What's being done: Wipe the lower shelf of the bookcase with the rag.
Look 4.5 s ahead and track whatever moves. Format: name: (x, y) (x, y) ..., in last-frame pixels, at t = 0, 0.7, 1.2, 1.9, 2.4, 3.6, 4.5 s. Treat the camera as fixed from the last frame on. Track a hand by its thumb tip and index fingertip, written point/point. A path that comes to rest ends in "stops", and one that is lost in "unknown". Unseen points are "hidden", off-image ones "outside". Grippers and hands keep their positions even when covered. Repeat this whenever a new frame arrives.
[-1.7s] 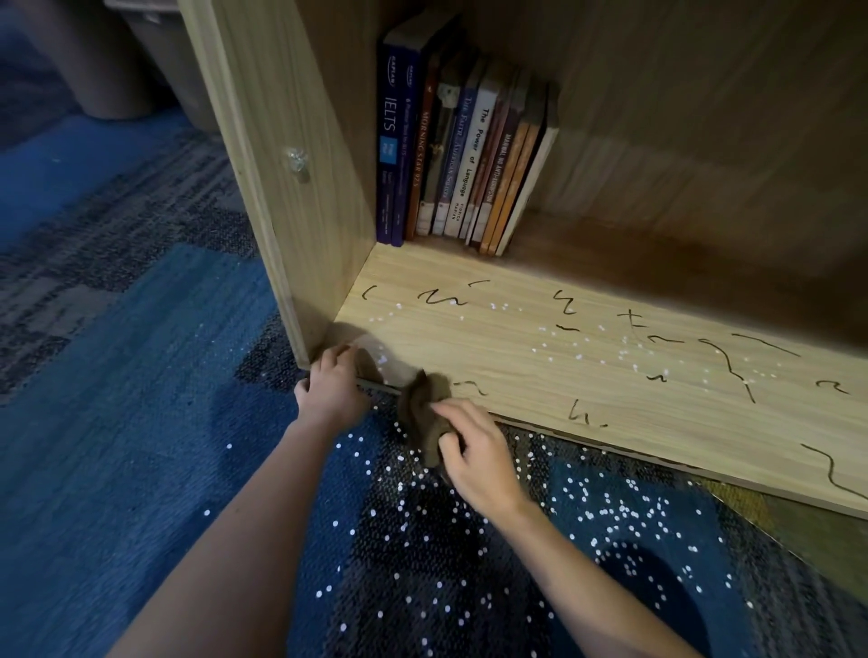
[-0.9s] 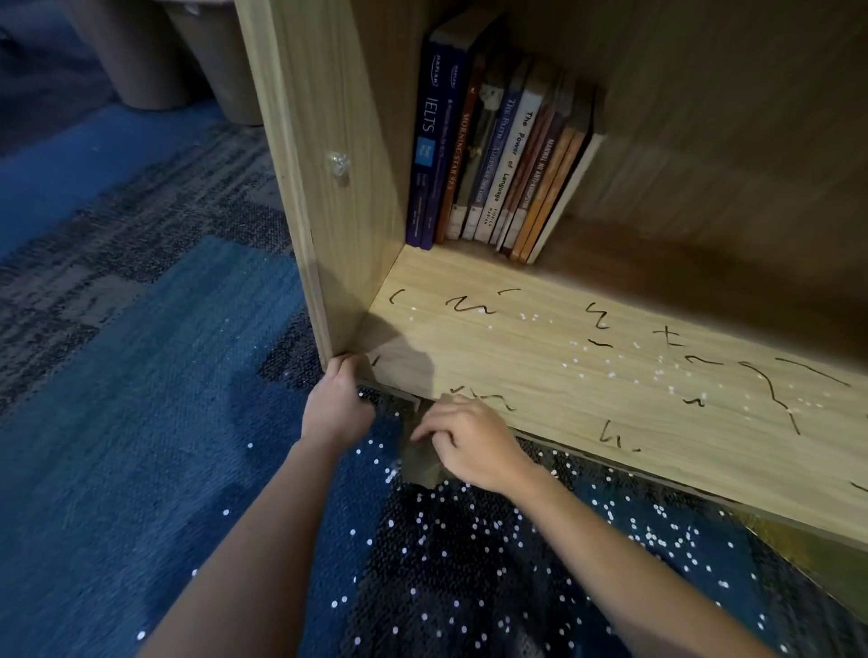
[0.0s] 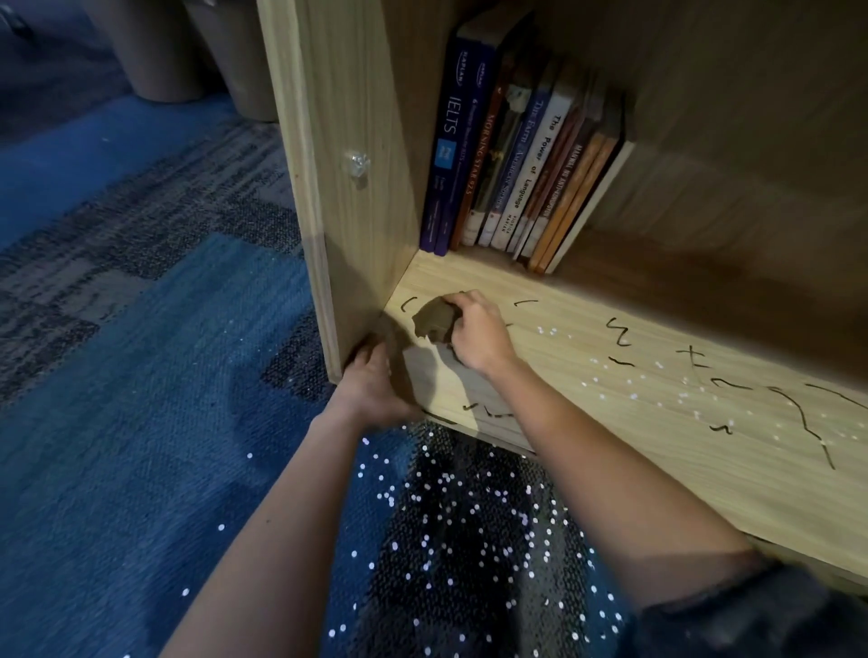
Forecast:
brown rag: (435, 320) (443, 452) (514, 350) (505, 382) (533, 448) (518, 486) (589, 427)
left hand: (425, 412)/(386, 335) (381, 394)/(384, 336) (460, 369)/(455, 327) (466, 375)/(461, 353) (454, 382)/(468, 358) (437, 439)/(446, 413) (512, 426)/(521, 383)
right hand: (461, 321)/(445, 294) (473, 426)/(437, 423) (541, 359)/(526, 324) (531, 383)/(499, 376) (560, 436)/(527, 427) (552, 480)/(527, 455) (625, 439)/(607, 409)

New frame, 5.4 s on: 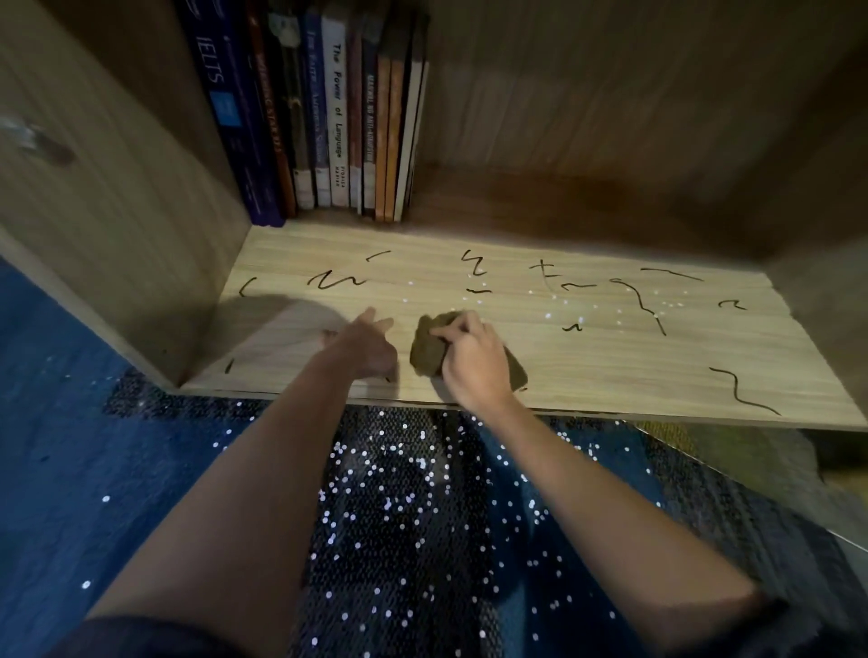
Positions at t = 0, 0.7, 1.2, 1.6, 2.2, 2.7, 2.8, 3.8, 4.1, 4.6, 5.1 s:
brown rag: (433, 346) (443, 429) (461, 343) (477, 305) (451, 418) (398, 439) (402, 430) (402, 363) (409, 443) (466, 410) (470, 475)
left hand: (386, 352)/(389, 310) (321, 378)/(351, 358) (379, 377)/(389, 348) (388, 358)/(386, 318) (346, 360)/(376, 334) (317, 371)/(346, 363) (315, 370)/(345, 358) (349, 363)/(361, 342) (294, 344)/(321, 309) (300, 399)/(317, 393) (348, 401)/(379, 397)
right hand: (449, 351)/(431, 326) (467, 431)/(457, 402) (483, 341)/(471, 318) (492, 318)/(494, 296) (476, 408)/(448, 411) (431, 434)/(402, 402) (432, 430)/(402, 397) (429, 372)/(394, 358) (434, 430)/(399, 428) (484, 424)/(481, 380) (486, 442)/(469, 434)

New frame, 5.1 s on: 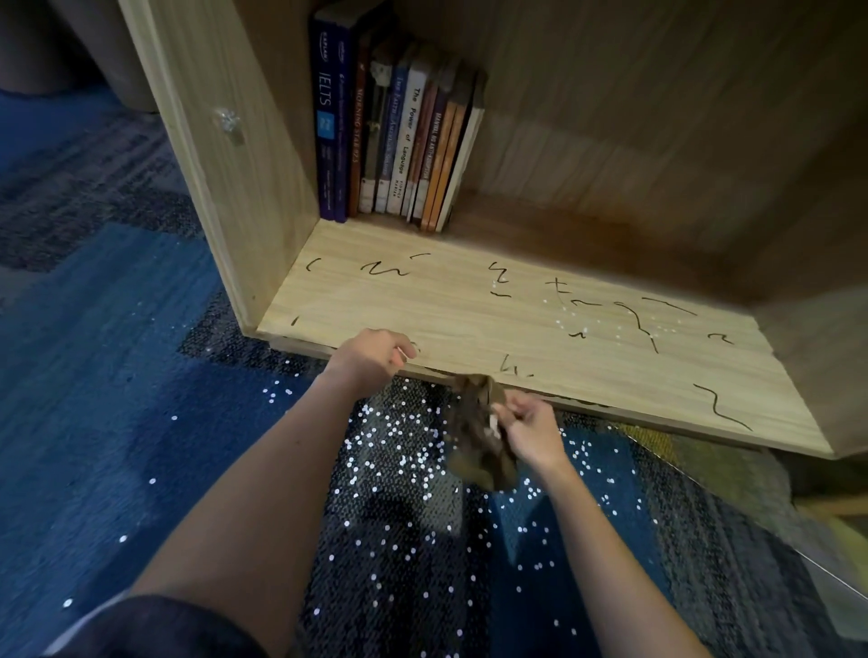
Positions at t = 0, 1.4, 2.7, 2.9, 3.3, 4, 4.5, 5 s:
brown rag: (479, 431) (577, 309) (544, 286) (523, 262) (495, 294) (592, 315) (563, 403) (585, 430)
left hand: (389, 356)/(412, 359) (499, 349)/(505, 319) (459, 341)/(468, 316) (471, 343)/(462, 318) (468, 340)/(461, 315) (492, 352)/(503, 320) (494, 354)/(503, 316) (520, 355)/(535, 343)
right hand: (496, 405)/(482, 398) (591, 313)/(587, 304) (555, 281)/(551, 259) (543, 260)/(539, 249) (515, 297)/(492, 291) (609, 324)/(598, 305) (568, 395)/(548, 393) (601, 425)/(590, 402)

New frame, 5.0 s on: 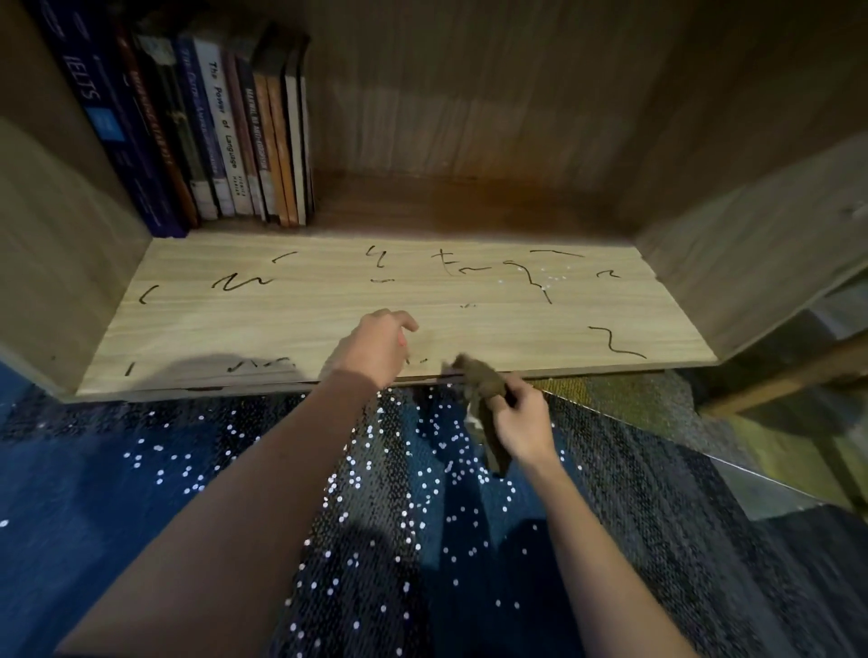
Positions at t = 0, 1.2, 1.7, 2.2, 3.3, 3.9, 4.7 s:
brown rag: (484, 407) (490, 315) (548, 410) (556, 393) (578, 264) (527, 304) (564, 367)
left hand: (402, 346)/(416, 328) (451, 355)/(461, 330) (455, 350)/(480, 342) (473, 353)/(491, 334) (525, 347)/(517, 284) (529, 344)/(506, 276) (490, 401)/(484, 347)
right hand: (498, 398)/(485, 376) (513, 317)/(498, 313) (555, 408)/(542, 402) (559, 390)/(552, 380) (586, 258)/(584, 258) (542, 306)/(519, 302) (569, 363)/(553, 356)

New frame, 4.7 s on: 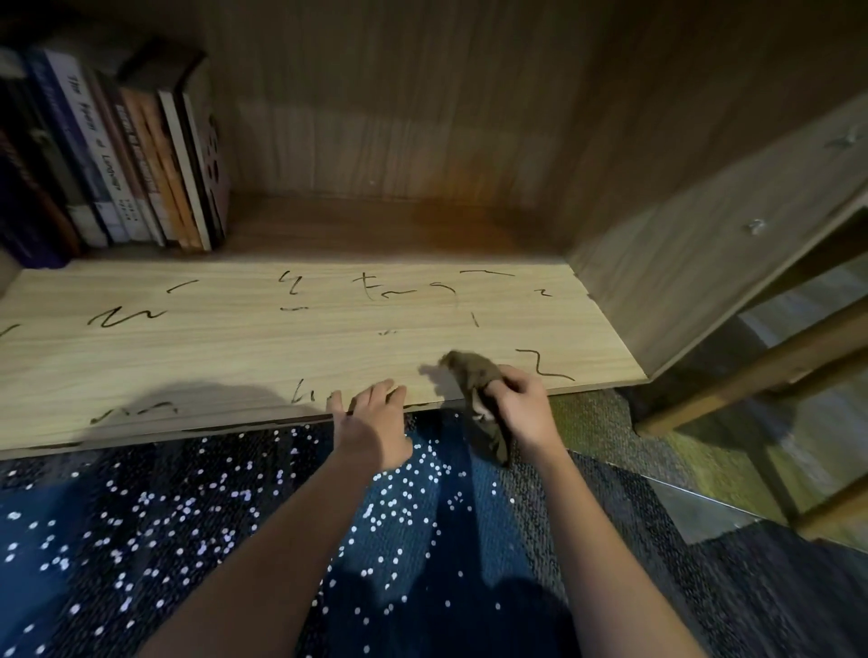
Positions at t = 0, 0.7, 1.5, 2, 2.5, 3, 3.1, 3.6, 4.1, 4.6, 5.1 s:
brown rag: (479, 395) (457, 450) (476, 430) (474, 401) (477, 408) (538, 345) (551, 335) (575, 317) (491, 313) (461, 390) (513, 368)
left hand: (404, 435)/(400, 375) (384, 439)/(396, 377) (392, 441)/(395, 382) (437, 405)/(441, 360) (434, 394)/(445, 360) (465, 368)/(469, 336) (475, 371)/(472, 335) (478, 392)/(462, 300) (480, 388)/(455, 297) (400, 385)/(425, 360) (413, 372)/(426, 357)
right hand: (483, 390)/(467, 383) (479, 433)/(467, 434) (492, 409)/(475, 400) (483, 422)/(473, 403) (493, 421)/(481, 410) (547, 345)/(538, 330) (561, 330)/(553, 318) (580, 319)/(589, 317) (496, 314)/(493, 317) (470, 382)/(480, 390) (504, 339)/(505, 350)

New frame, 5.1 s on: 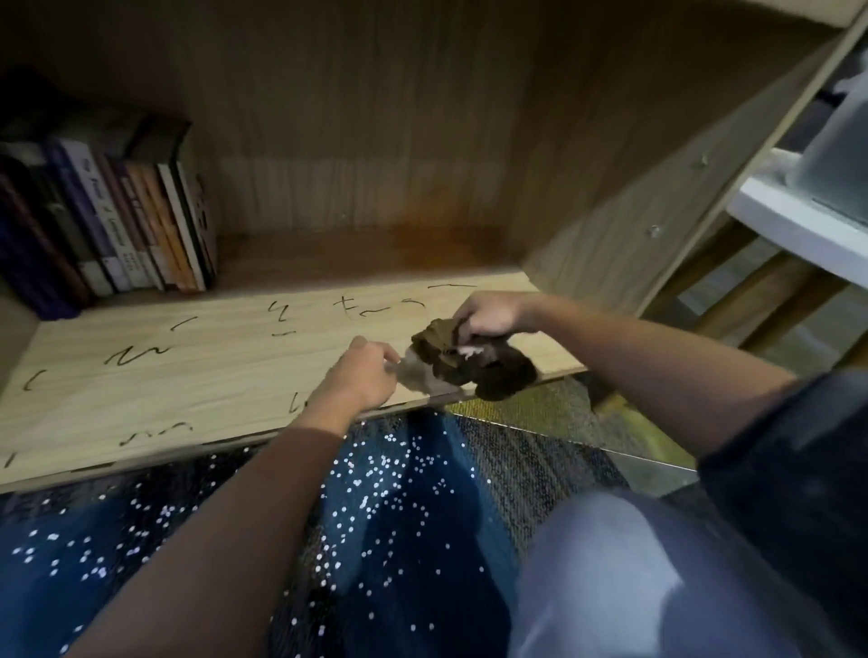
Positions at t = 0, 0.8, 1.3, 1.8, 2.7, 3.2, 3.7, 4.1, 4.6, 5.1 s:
brown rag: (471, 360) (509, 352) (515, 344) (486, 346) (498, 345) (465, 438) (482, 415) (493, 382) (508, 344) (468, 325)
left hand: (392, 371)/(402, 359) (465, 395)/(457, 357) (467, 378)/(455, 350) (467, 382)/(453, 353) (464, 384)/(445, 346) (430, 375)/(429, 355) (429, 393)/(433, 368) (430, 387)/(431, 370) (429, 373)/(433, 366) (444, 372)/(414, 331)
right hand: (461, 337)/(462, 346) (514, 349)/(514, 339) (515, 350)/(513, 336) (493, 360)/(482, 342) (511, 357)/(498, 336) (474, 428)/(451, 422) (501, 417)/(485, 390) (507, 391)/(496, 363) (514, 359)/(515, 346) (470, 329)/(461, 310)

